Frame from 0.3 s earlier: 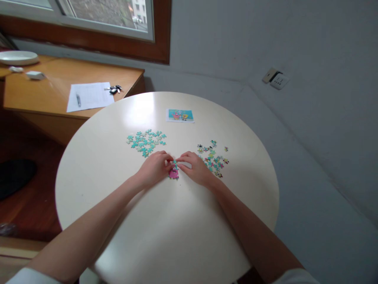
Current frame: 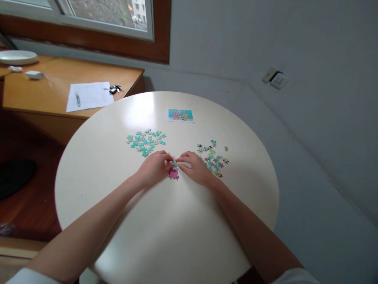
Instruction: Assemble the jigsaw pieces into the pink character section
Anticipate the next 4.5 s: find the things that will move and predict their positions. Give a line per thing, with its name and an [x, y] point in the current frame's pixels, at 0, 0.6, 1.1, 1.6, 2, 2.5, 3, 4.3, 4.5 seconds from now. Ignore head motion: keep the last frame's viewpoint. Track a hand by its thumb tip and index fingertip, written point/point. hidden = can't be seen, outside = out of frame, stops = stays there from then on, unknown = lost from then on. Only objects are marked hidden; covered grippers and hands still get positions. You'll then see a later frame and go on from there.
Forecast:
right hand: [178, 165]/[174, 163] [180, 164]/[174, 163] [180, 165]/[174, 167] [180, 165]/[173, 168] [180, 165]/[174, 167] [181, 164]/[175, 167] [184, 162]/[175, 165] [216, 148]/[218, 150] [218, 148]/[222, 151]

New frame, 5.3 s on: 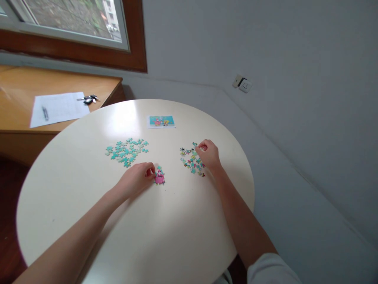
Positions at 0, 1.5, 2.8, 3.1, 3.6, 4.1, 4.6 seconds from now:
right hand: [198, 148]/[199, 149] [198, 142]/[201, 149] [189, 153]/[187, 151] [189, 153]/[187, 151] [190, 154]/[186, 150] [190, 154]/[187, 151] [190, 156]/[189, 153]

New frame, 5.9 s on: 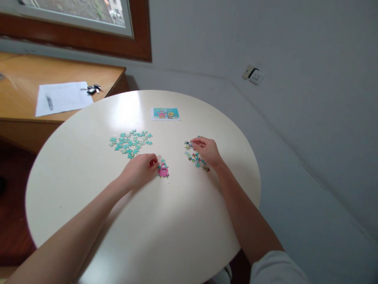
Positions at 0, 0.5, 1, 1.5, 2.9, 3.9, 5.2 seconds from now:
teal and pink jigsaw piece: hidden [188, 152] [176, 160] [172, 168] [170, 171] stops
right hand: [192, 145]/[190, 143] [184, 150]/[189, 150] [178, 161]/[176, 157] [173, 168]/[170, 168] [172, 170]/[172, 171] stops

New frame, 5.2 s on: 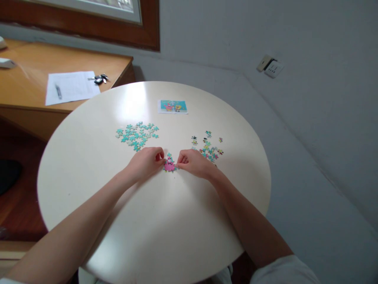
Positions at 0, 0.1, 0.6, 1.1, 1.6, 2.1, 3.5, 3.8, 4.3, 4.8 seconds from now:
right hand: [178, 165]/[180, 166] [178, 165]/[180, 166] [178, 165]/[180, 166] [178, 166]/[180, 166] [178, 166]/[181, 166] [177, 166]/[181, 167] [197, 139]/[201, 142] [207, 138]/[209, 139] [210, 139]/[214, 140] [207, 141]/[212, 144]

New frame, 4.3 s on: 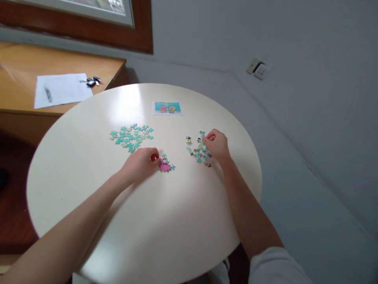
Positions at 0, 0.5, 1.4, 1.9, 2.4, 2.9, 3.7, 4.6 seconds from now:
right hand: [204, 139]/[207, 140] [201, 141]/[206, 144] [201, 140]/[204, 144] [198, 147]/[200, 147] [197, 152]/[198, 151] stops

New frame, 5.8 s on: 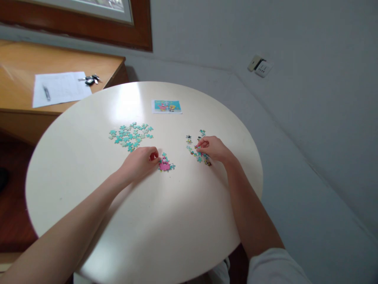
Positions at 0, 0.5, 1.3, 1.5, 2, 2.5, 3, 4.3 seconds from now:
multicolored jigsaw piece: [197, 148] [197, 148] [195, 144] [191, 144] [183, 146] [179, 147] [172, 155] [171, 159]
right hand: [197, 151]/[197, 148] [197, 151]/[198, 150] [196, 144]/[197, 145] [192, 144]/[193, 145] [184, 146]/[183, 148] [182, 146]/[178, 148] [173, 153]/[169, 154] [170, 161]/[167, 159]

